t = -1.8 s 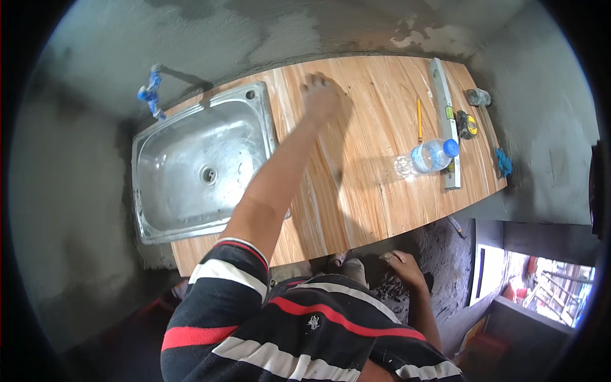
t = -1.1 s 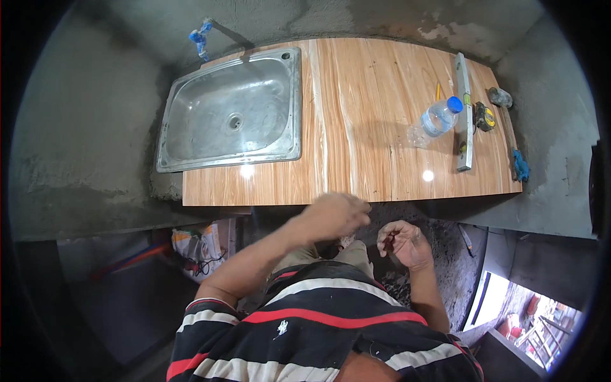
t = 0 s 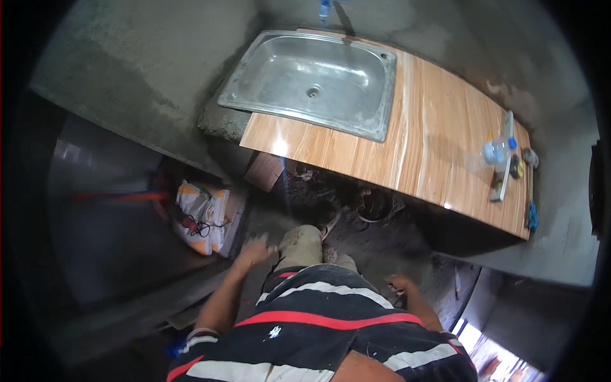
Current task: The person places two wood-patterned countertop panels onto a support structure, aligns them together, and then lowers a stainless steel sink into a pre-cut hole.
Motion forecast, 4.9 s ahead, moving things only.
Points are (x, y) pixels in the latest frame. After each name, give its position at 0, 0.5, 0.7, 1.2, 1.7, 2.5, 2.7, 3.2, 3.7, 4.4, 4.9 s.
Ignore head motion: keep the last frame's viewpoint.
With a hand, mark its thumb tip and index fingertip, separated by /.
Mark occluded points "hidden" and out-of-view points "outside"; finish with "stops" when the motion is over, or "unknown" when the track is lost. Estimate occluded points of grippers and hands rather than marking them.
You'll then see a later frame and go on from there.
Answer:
left hand: (278, 252)/(270, 241) (238, 269)/(236, 261) (234, 263)/(233, 257) (224, 274)/(222, 267) (224, 258)/(222, 251) (223, 269)/(223, 265) (225, 269)/(223, 263) (245, 254)/(254, 245) (380, 106)/(368, 95) (383, 92)/(370, 92) (384, 100)/(371, 96)
right hand: (386, 279)/(386, 282) (352, 313)/(357, 316) (326, 321)/(329, 321) (298, 323)/(299, 326) (316, 335)/(323, 333) (304, 331)/(308, 329) (300, 331)/(305, 328) (314, 332)/(318, 332) (374, 301)/(376, 298) (378, 307)/(377, 304) (387, 293)/(387, 288)

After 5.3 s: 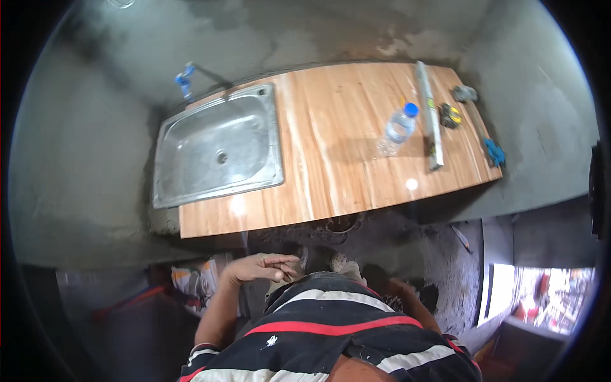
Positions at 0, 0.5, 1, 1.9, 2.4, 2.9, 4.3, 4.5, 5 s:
left hand: (277, 275)/(287, 259) (262, 330)/(265, 331) (73, 302)/(66, 299) (48, 240)/(43, 260) (47, 239)/(40, 263) (48, 233)/(45, 251) (48, 225)/(37, 251) (44, 226)/(42, 247) (48, 228)/(43, 251)
right hand: (388, 280)/(386, 278) (374, 274)/(376, 273) (360, 309)/(362, 306) (333, 338)/(336, 336) (345, 339)/(347, 332) (326, 340)/(329, 337) unknown

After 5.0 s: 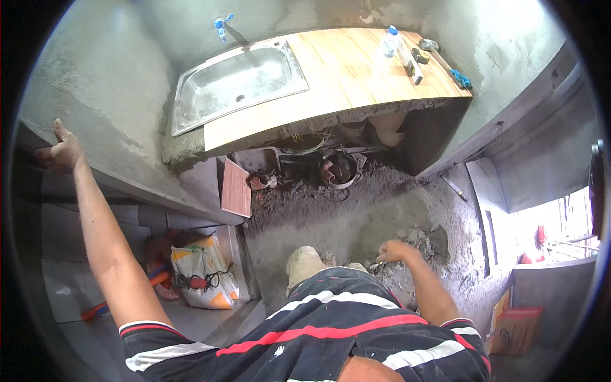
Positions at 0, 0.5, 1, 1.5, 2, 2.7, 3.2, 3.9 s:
right hand: (379, 258)/(381, 252) (386, 263)/(390, 262) (380, 262)/(384, 261) (382, 265)/(386, 263) (381, 269)/(383, 268) stops

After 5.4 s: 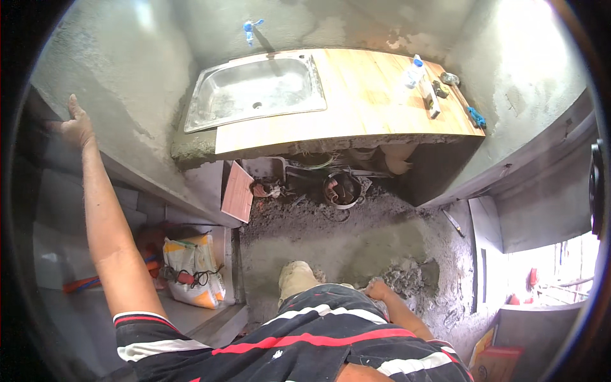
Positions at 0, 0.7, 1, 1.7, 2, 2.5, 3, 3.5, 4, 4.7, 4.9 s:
yellow pencil: hidden hidden (403, 76) (403, 76) (403, 76) (406, 84) (407, 42) (340, 44) (234, 114) (231, 111) (223, 111)
left hand: (76, 93)/(57, 124) (73, 108)/(51, 138) (207, 82)/(202, 73) (263, 69)/(260, 60) (259, 67)/(255, 57) (250, 196)/(240, 193) (330, 279)/(322, 287) (283, 254)/(276, 260) (283, 306)/(284, 308) (276, 285)/(276, 289) (286, 291)/(288, 293)
right hand: (363, 293)/(367, 292) (369, 266)/(372, 268) (372, 250)/(374, 251) (385, 185)/(384, 189) (452, 97)/(452, 97) (405, 82)/(413, 86) (415, 48)/(412, 46) (331, 46)/(325, 47) (230, 113)/(229, 115) (227, 111)/(229, 114) (218, 113)/(220, 117)

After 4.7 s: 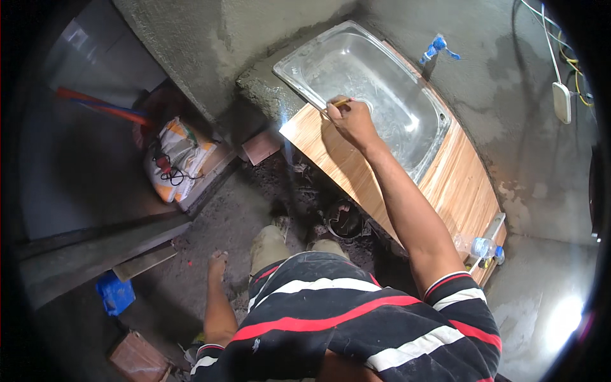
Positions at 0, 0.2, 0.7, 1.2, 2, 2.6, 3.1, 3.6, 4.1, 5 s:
yellow pencil: (338, 104) (331, 94) (394, 163) (401, 170) (417, 190) (435, 208) (470, 142) (462, 121) (436, 172) (452, 157)
left hand: (226, 253)/(223, 253) (229, 263)/(229, 265) (236, 259)/(235, 261) (235, 254)/(235, 257) (242, 241)/(236, 238) (244, 248)/(236, 247) (241, 230)/(236, 225) (241, 284)/(234, 281) (240, 229)/(234, 226) (236, 239)/(230, 236)
right hand: (333, 105)/(332, 108) (323, 97)/(322, 100) (389, 163)/(388, 162) (390, 168)/(392, 167) (406, 189)/(406, 188) (428, 203)/(426, 202) (469, 140)/(462, 144) (460, 120)/(456, 127) (437, 172)/(431, 181) (448, 156)/(442, 165)

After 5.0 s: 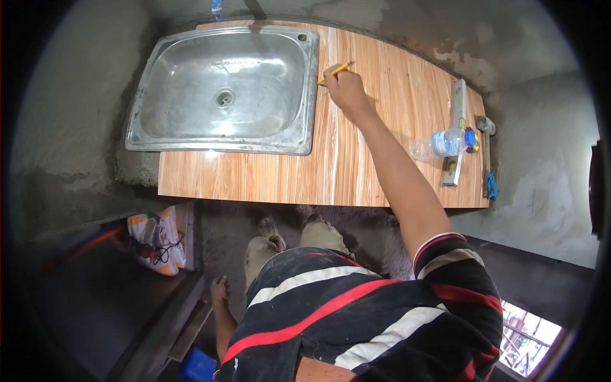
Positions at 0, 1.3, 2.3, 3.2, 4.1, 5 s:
yellow pencil: (336, 72) (330, 122) (234, 156) (331, 113) (374, 90) (373, 93)
left hand: (226, 277)/(223, 276) (229, 274)/(227, 274) (230, 280)/(228, 281) (226, 271)/(223, 270) (219, 263)/(217, 259) (146, 95)/(137, 85)
right hand: (326, 75)/(332, 88) (324, 120)/(330, 127) (237, 156)/(238, 152) (339, 129)/(342, 129) (378, 101)/(375, 94) (310, 83)/(328, 77)

